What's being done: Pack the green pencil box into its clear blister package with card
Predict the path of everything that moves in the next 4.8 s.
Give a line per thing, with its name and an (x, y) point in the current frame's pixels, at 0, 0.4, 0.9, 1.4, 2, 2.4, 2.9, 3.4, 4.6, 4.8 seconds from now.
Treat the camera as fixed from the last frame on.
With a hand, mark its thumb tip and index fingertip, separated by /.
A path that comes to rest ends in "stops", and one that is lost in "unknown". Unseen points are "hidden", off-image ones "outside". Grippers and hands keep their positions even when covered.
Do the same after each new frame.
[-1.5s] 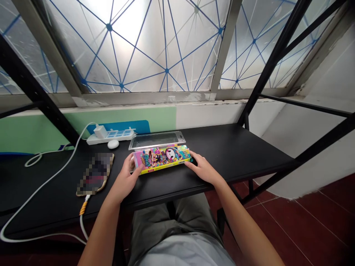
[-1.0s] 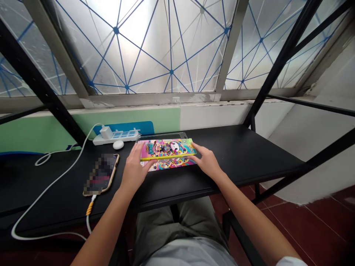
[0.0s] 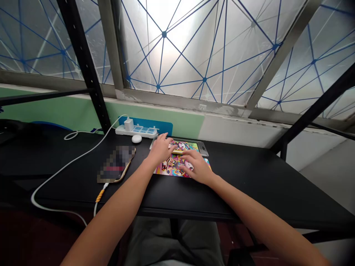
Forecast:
green cartoon pencil box: (179, 149) (175, 145) (175, 145) (172, 148) (172, 149) (171, 149) (181, 151) (184, 154) hidden hidden
clear plastic blister tray: (180, 148) (180, 148) (180, 148) (173, 147) (173, 149) (172, 149) (181, 151) (185, 154) hidden hidden
colorful printed backing card: (180, 166) (186, 172) (190, 180) (216, 161) (219, 160) (218, 159) (208, 160) (213, 161) (188, 155) (188, 151)
left hand: (175, 146)/(173, 141) (178, 145)/(174, 139) (175, 146)/(173, 141) (175, 147)/(173, 148) (175, 147)/(173, 147) (175, 147)/(174, 147) (191, 150)/(190, 144) (172, 142)/(170, 138) (177, 144)/(172, 140) (178, 142)/(172, 138)
right hand: (181, 166)/(179, 158) (177, 182)/(174, 167) (182, 164)/(188, 163) (206, 150)/(211, 156) (210, 150)/(215, 155) (209, 148)/(214, 154) (199, 148)/(204, 154) (207, 155)/(208, 150) (194, 146)/(197, 145) (196, 144)/(201, 142)

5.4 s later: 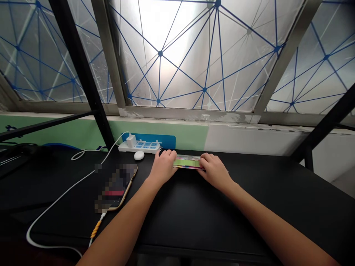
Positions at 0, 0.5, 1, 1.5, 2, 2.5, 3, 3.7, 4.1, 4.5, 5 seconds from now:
green cartoon pencil box: (187, 163) (185, 166) (186, 166) (191, 165) (187, 162) (187, 172) hidden hidden hidden hidden hidden
clear plastic blister tray: (187, 160) (185, 165) (188, 166) (192, 165) (189, 163) (188, 173) hidden hidden hidden hidden hidden
colorful printed backing card: (187, 167) (184, 175) (186, 175) (192, 159) (188, 158) (189, 164) (189, 164) (191, 170) (192, 170) (192, 170) (199, 171)
left hand: (178, 165)/(177, 159) (183, 171)/(178, 156) (184, 174)/(179, 156) (187, 175)/(188, 155) (186, 164)/(179, 148) (189, 170)/(181, 164) (185, 171)/(178, 156) (183, 164)/(179, 156) (183, 163)/(180, 156) (185, 177)/(181, 157) (182, 185)/(181, 157)
right hand: (199, 167)/(201, 167) (190, 177)/(194, 174) (198, 170)/(199, 158) (203, 171)/(206, 154) (199, 169)/(199, 160) (199, 174)/(194, 164) (186, 185)/(182, 166) (180, 187)/(178, 167) (182, 186)/(179, 167) (183, 187)/(179, 166) (194, 191)/(188, 167)

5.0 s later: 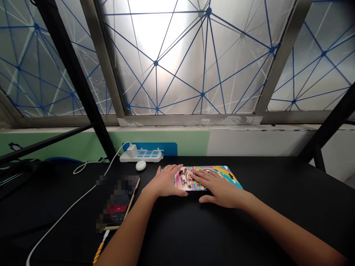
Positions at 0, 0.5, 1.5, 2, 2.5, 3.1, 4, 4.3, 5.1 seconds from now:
green cartoon pencil box: hidden hidden (177, 172) (189, 171) (191, 172) (189, 171) (195, 198) (196, 196) (202, 193)
clear plastic blister tray: hidden (187, 178) (178, 173) (192, 172) stops
colorful printed backing card: (203, 179) (219, 178) (249, 186) (200, 198) (200, 203) stops
left hand: (187, 197)/(184, 165) (195, 189)/(189, 163) (181, 173)/(177, 163) (194, 173)/(190, 163) (188, 170)/(190, 166) (182, 172)/(175, 162) (181, 213)/(175, 186) (179, 214)/(172, 178) (177, 196)/(172, 188)
right hand: (200, 202)/(191, 176) (198, 196)/(196, 176) (231, 191)/(217, 180) (174, 212)/(172, 199) (199, 170)/(200, 164) (200, 170)/(202, 163) (215, 212)/(211, 196) (221, 202)/(216, 187) (225, 204)/(218, 185)

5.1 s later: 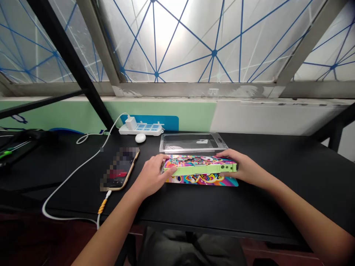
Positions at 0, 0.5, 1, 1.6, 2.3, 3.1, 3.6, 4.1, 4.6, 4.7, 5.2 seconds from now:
green cartoon pencil box: (200, 165) (201, 167) (192, 167) (193, 165) (197, 168) (198, 158) (190, 136) (191, 141) (186, 142) (182, 142) (180, 143)
clear plastic blister tray: (194, 143) (194, 143) (194, 143) (194, 143) (194, 143) (194, 143) (194, 143) (194, 143) (188, 141) (184, 141) (181, 142)
colorful printed backing card: (199, 177) (199, 177) (199, 177) (199, 177) (199, 177) (199, 177) (199, 177) (199, 177) (193, 172) (193, 175) (212, 171)
left hand: (174, 166)/(170, 159) (176, 167)/(170, 161) (181, 180)/(169, 148) (174, 171)/(169, 148) (174, 174)/(170, 154) (179, 169)/(171, 141) (174, 135)/(167, 126) (177, 141)/(174, 136) (183, 142)/(183, 138) (182, 141)/(180, 138) (180, 142)/(179, 142)
right hand: (222, 176)/(217, 158) (219, 162)/(220, 155) (201, 161)/(200, 160) (193, 152)/(194, 153) (225, 194)/(221, 160) (226, 167)/(226, 150) (211, 140)/(212, 132) (210, 145)/(207, 142) (191, 168)/(190, 156) (192, 166)/(194, 160) (211, 146)/(220, 152)

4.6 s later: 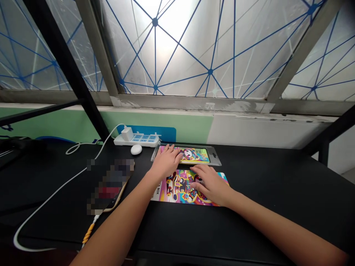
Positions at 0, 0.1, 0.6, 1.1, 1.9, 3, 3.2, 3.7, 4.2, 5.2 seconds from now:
green cartoon pencil box: (184, 155) (180, 155) (178, 156) (176, 163) (180, 165) (200, 172) (200, 172) hidden hidden (189, 166)
clear plastic blister tray: (186, 155) (182, 155) (179, 156) (176, 163) (182, 166) (200, 172) (199, 173) hidden hidden (189, 166)
colorful printed backing card: (191, 188) (191, 191) (211, 187) (234, 172) (244, 173) (239, 174) (237, 174) (206, 165) (207, 168) (191, 175)
left hand: (182, 155)/(181, 150) (180, 154)/(178, 150) (178, 156)/(177, 155) (187, 162)/(185, 158) (190, 166)/(189, 158) (181, 148)/(185, 151) (180, 148)/(186, 150) (181, 153)/(181, 150) (188, 161)/(184, 152) (187, 167)/(180, 153)
right hand: (190, 185)/(189, 171) (191, 182)/(192, 175) (210, 161)/(219, 166) (216, 159)/(217, 160) (226, 161)/(229, 164) (221, 162)/(222, 163) (217, 162)/(217, 159) (179, 158)/(178, 158) (220, 159)/(226, 159) (209, 179)/(202, 170)

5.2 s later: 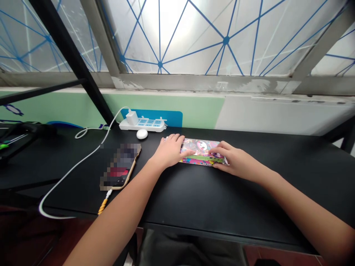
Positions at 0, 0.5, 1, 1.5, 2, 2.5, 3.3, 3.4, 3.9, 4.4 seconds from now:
green cartoon pencil box: (196, 150) (203, 149) (203, 145) (202, 147) hidden hidden (183, 148) (188, 148) (191, 148) (187, 146)
clear plastic blister tray: (197, 150) (204, 149) (204, 145) (202, 147) hidden hidden (183, 148) (189, 148) (192, 148) (188, 146)
colorful printed backing card: (197, 159) (204, 150) (205, 138) (201, 141) (198, 147) (201, 148) (229, 150) (229, 150) (253, 155) (256, 156)
left hand: (194, 151)/(187, 137) (199, 158)/(193, 135) (195, 145)/(187, 124) (191, 152)/(191, 143) (200, 163)/(196, 138) (171, 135)/(168, 127) (172, 135)/(171, 128) (184, 138)/(183, 128) (199, 149)/(193, 138) (186, 145)/(183, 135)
right hand: (216, 164)/(209, 154) (223, 147)/(224, 135) (227, 151)/(231, 132) (223, 152)/(222, 144) (211, 163)/(205, 146) (191, 169)/(186, 147) (209, 155)/(209, 147) (201, 161)/(198, 145) (217, 162)/(215, 146) (221, 158)/(214, 145)

